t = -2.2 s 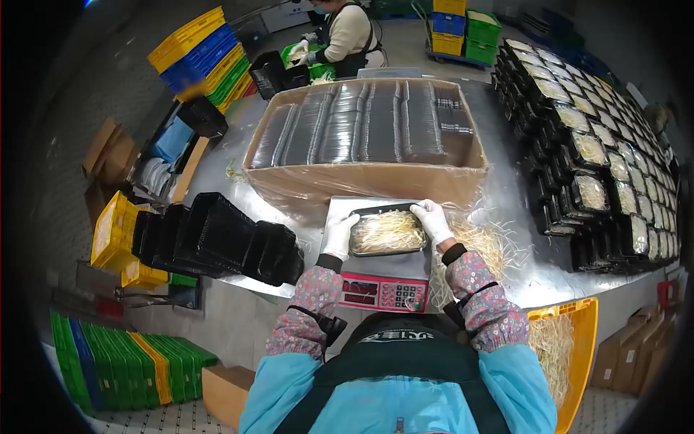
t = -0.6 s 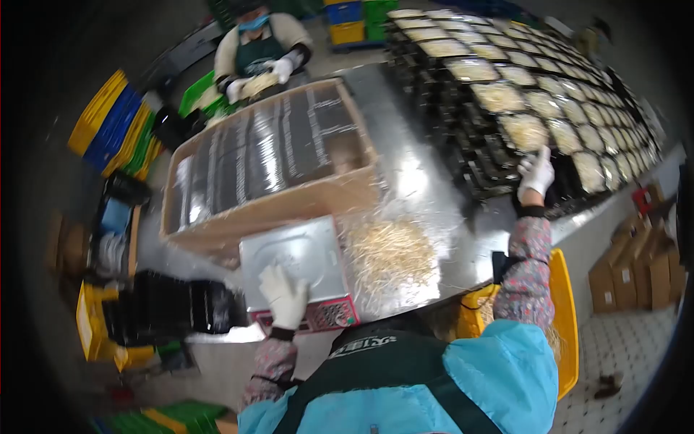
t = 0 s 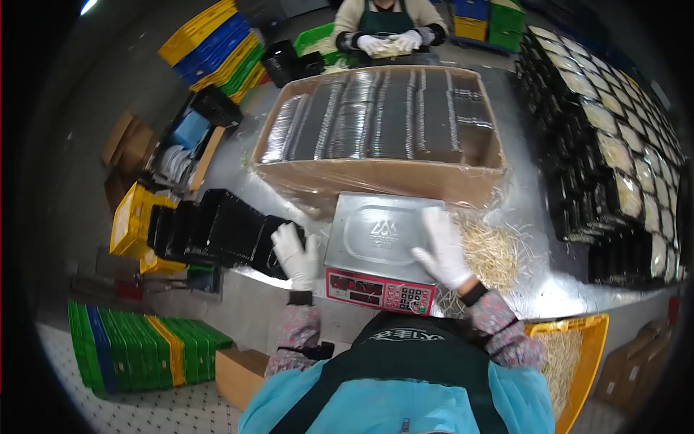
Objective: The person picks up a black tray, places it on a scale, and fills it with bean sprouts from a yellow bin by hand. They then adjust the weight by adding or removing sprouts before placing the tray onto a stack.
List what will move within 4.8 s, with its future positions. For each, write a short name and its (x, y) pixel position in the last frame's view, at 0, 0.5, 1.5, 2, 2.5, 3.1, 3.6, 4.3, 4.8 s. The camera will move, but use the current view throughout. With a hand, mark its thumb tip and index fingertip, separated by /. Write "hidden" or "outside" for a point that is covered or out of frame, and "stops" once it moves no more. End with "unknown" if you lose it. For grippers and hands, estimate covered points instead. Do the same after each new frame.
black plastic tray: (280, 250) (290, 202) (521, 240) stops
handful of bean sprouts: hidden hidden hidden hidden (547, 409) (571, 364) (573, 365) (548, 373) (563, 375)
left hand: (311, 238)/(297, 226) (302, 225)/(297, 231) (546, 399)/(559, 387) (555, 401)/(574, 388) (540, 401)/(553, 394) (564, 358)/(580, 356) (572, 357)/(575, 353) (528, 371)/(560, 356) (551, 354)/(556, 354)
right hand: (417, 252)/(428, 212) (444, 250)/(466, 228) (557, 414)/(556, 419) (558, 408)/(557, 413) (536, 420)/(548, 417) (558, 379)/(578, 373) (572, 378)/(572, 372) (537, 393)/(568, 370) (562, 394)/(576, 381)

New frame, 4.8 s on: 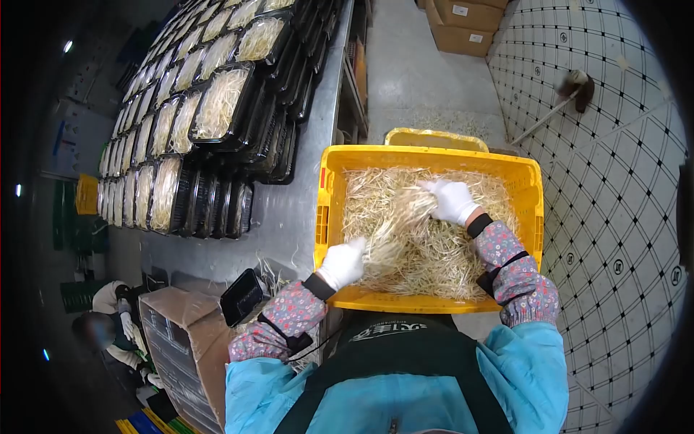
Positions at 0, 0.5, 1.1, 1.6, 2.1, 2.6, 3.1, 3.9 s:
black plastic tray: (243, 297) (243, 297) (243, 297) (243, 297) (244, 295) (249, 290) (246, 300) (243, 380)
handful of bean sprouts: (399, 222) (399, 227) (404, 220) (389, 237) (380, 255) (382, 249) (383, 249) (235, 407)
left hand: (358, 259)/(361, 249) (389, 253)/(386, 198) (370, 246)/(370, 235) (379, 269)/(374, 235) (229, 287)/(216, 278) (228, 307)/(223, 309) (220, 327)/(220, 323) (241, 399)/(232, 392)
right hand: (434, 209)/(419, 186) (423, 244)/(401, 191) (430, 207)/(431, 201) (397, 237)/(403, 193) (385, 280)/(373, 227) (389, 266)/(379, 219) (397, 261)/(387, 223) (246, 398)/(223, 394)

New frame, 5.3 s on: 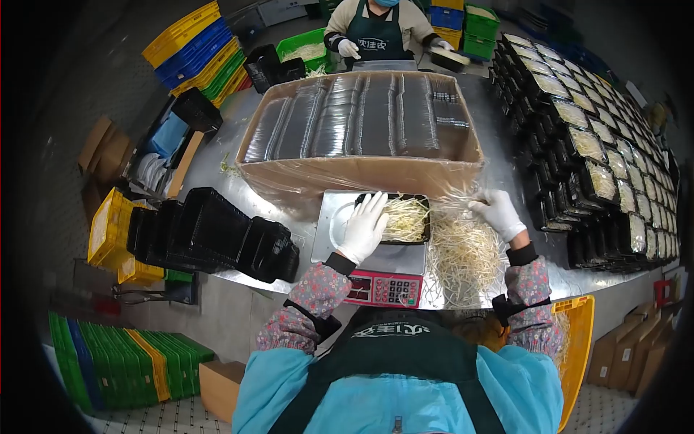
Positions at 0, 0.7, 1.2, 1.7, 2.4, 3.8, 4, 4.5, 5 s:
left hand: (386, 218)/(384, 198) (332, 190)/(329, 172) (384, 223)/(385, 203) (344, 197)/(341, 178) (395, 230)/(392, 210) (341, 229)/(335, 204) (357, 220)/(355, 208) (358, 206)/(360, 204) (359, 240)/(358, 236)
right hand: (469, 204)/(469, 206) (453, 187)/(450, 182) (426, 208)/(424, 203) (478, 230)/(483, 215) (375, 213)/(395, 194) (418, 222)/(412, 192) (421, 207)/(419, 193) (411, 201)/(413, 204) (423, 241)/(432, 239)

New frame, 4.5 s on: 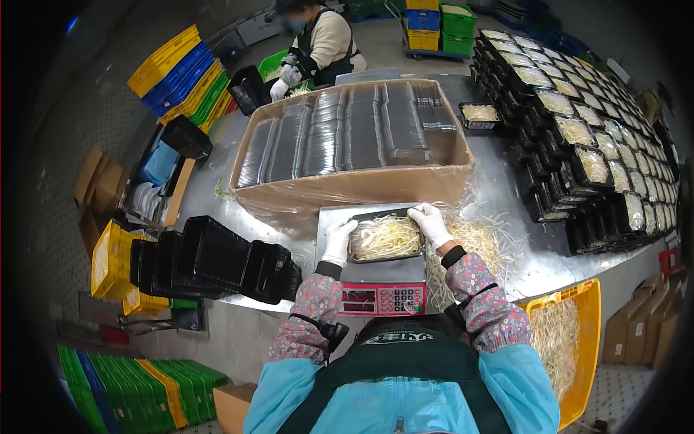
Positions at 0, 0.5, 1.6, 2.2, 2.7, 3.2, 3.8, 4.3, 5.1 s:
black plastic tray: (385, 235) (389, 234) (556, 238) stops
black plastic tray: hidden hidden (320, 278) (285, 276) (511, 239) (497, 228) stops
clear plastic lid: (385, 233) (389, 231) (558, 237) stops
handful of bean sprouts: (385, 237) (389, 235) (557, 238) stops
left hand: (355, 221)/(357, 219) (359, 255)/(357, 252) (405, 225)/(399, 209) (275, 267)/(270, 270) (491, 259)/(504, 258) (541, 304)/(558, 289) (532, 363)/(538, 357) (546, 373)/(563, 360) (539, 385)/(552, 368)
right hand: (407, 211)/(409, 213) (422, 250)/(431, 246) (563, 248)/(563, 258) (556, 268)/(561, 267) (527, 320)/(533, 313) (545, 418)/(550, 419) (558, 379)/(568, 380) (556, 374)/(561, 381) (548, 384)/(559, 376)

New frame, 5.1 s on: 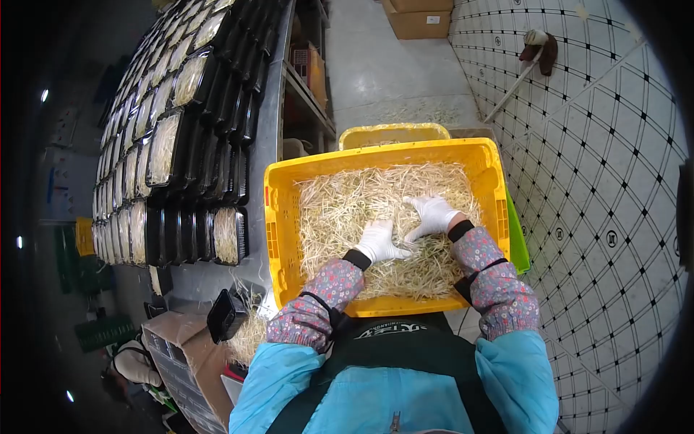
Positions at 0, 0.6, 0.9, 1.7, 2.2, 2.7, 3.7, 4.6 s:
handful of bean sprouts: (404, 226) (411, 230) (379, 205) (343, 207) (344, 205) (355, 235) (343, 243) (329, 247)
left hand: (406, 255)/(392, 223) (407, 248)/(396, 228) (373, 220)/(367, 197) (334, 203)/(326, 182) (328, 184)/(317, 170) (346, 265)/(331, 220) (338, 265)/(326, 214) (333, 298)/(337, 261)
right hand: (408, 242)/(410, 205) (429, 244)/(417, 212) (399, 221)/(396, 193) (349, 207)/(353, 182) (350, 181)/(353, 168) (385, 255)/(365, 207) (369, 265)/(344, 209) (348, 250)/(341, 218)

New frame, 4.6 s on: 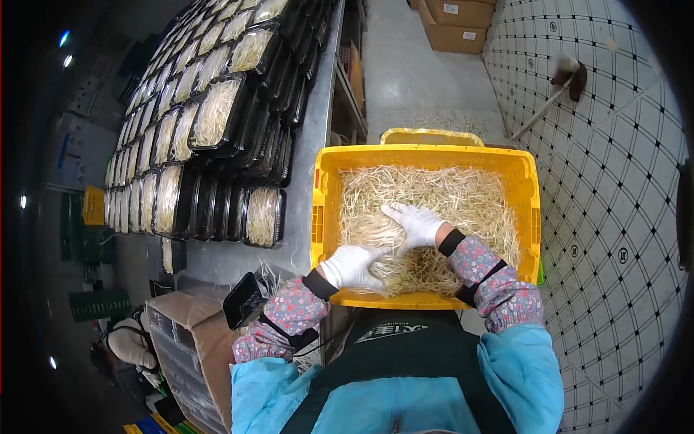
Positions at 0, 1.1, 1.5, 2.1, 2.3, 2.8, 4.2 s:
black plastic tray: (245, 301) (245, 301) (245, 301) (245, 301) (245, 301) (243, 301) (254, 403)
handful of bean sprouts: (380, 235) (418, 218) (387, 235) (379, 231) (386, 228) (381, 253) (252, 408)
left hand: (381, 286)/(387, 249) (381, 259)/(379, 232) (356, 239)/(349, 229) (329, 249)/(331, 235) (270, 269)/(264, 252) (231, 312)/(229, 313) (256, 410)/(246, 411)
right hand: (397, 240)/(392, 209) (441, 209)/(444, 199) (391, 237)/(399, 196) (390, 245)/(393, 190) (393, 249)/(396, 192) (391, 262)/(380, 215) (257, 407)/(239, 406)

